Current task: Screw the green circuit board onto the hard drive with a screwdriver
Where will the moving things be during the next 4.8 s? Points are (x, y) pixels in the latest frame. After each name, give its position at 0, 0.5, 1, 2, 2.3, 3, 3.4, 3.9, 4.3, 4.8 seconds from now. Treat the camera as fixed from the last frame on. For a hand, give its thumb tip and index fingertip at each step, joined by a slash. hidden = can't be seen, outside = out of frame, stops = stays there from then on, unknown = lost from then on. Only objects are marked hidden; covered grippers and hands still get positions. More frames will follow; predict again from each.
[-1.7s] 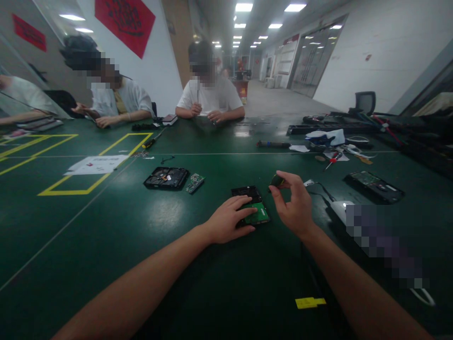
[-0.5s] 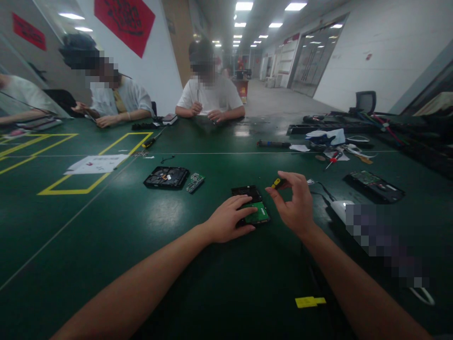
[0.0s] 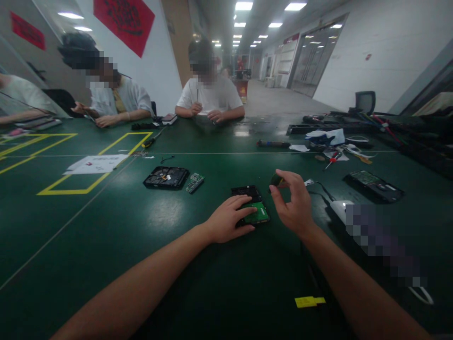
left hand: (253, 230)/(257, 210) (253, 230)/(258, 210) (253, 230)/(258, 210) (253, 230)/(257, 210) (253, 229)/(257, 210) (252, 230)/(257, 210) (253, 230)/(257, 210) (253, 230)/(257, 210) (254, 232)/(258, 210) (249, 219)/(257, 210)

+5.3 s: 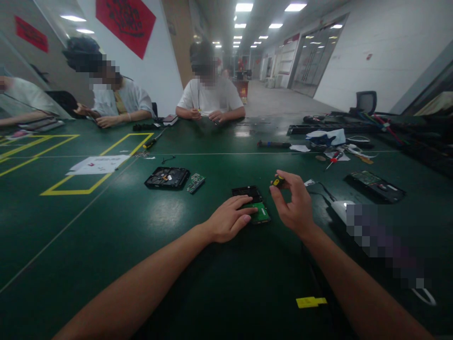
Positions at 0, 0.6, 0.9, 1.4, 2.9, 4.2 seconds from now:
left hand: (249, 217)/(257, 210) (249, 216)/(257, 210) (248, 216)/(257, 210) (248, 217)/(257, 209) (251, 229)/(258, 211) (251, 229)/(258, 211)

